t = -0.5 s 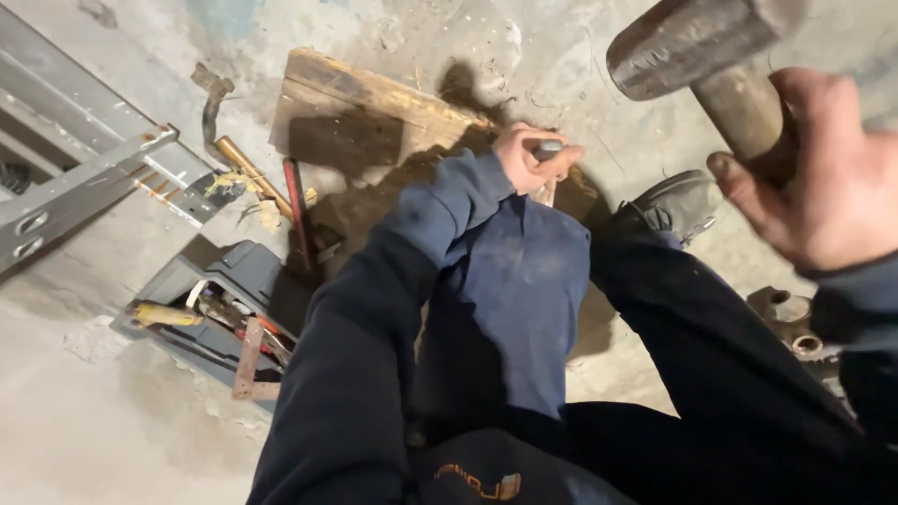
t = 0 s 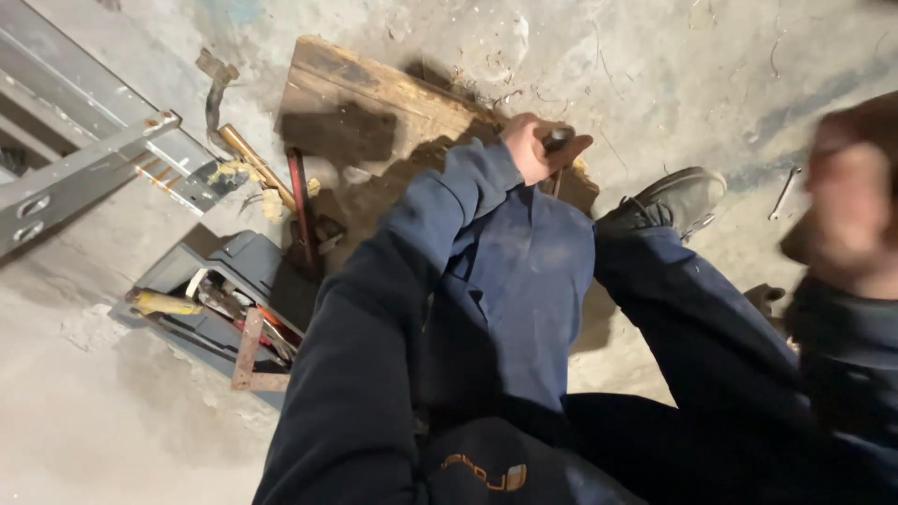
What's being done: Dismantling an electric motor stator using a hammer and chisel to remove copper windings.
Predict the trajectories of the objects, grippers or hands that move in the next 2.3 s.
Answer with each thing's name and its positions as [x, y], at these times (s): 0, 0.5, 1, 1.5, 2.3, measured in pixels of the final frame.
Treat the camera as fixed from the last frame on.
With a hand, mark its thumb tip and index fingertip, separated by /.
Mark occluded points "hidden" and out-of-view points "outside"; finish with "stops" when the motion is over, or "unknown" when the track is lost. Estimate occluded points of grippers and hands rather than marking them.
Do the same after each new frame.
club hammer with wooden handle: [859, 42] [877, 78] [768, 90] [748, 171] [729, 253]
dark steel chisel: [556, 143] [560, 134] [562, 131] [533, 136] [561, 171]
left hand: [585, 146]/[560, 158] [583, 137]/[555, 151] [582, 138]/[559, 144] [557, 118]/[550, 133] [591, 188]/[587, 190]
right hand: [657, 185]/[677, 117] [662, 198]/[674, 145] [691, 170]/[747, 109] [753, 206]/[823, 133] [732, 300]/[769, 248]

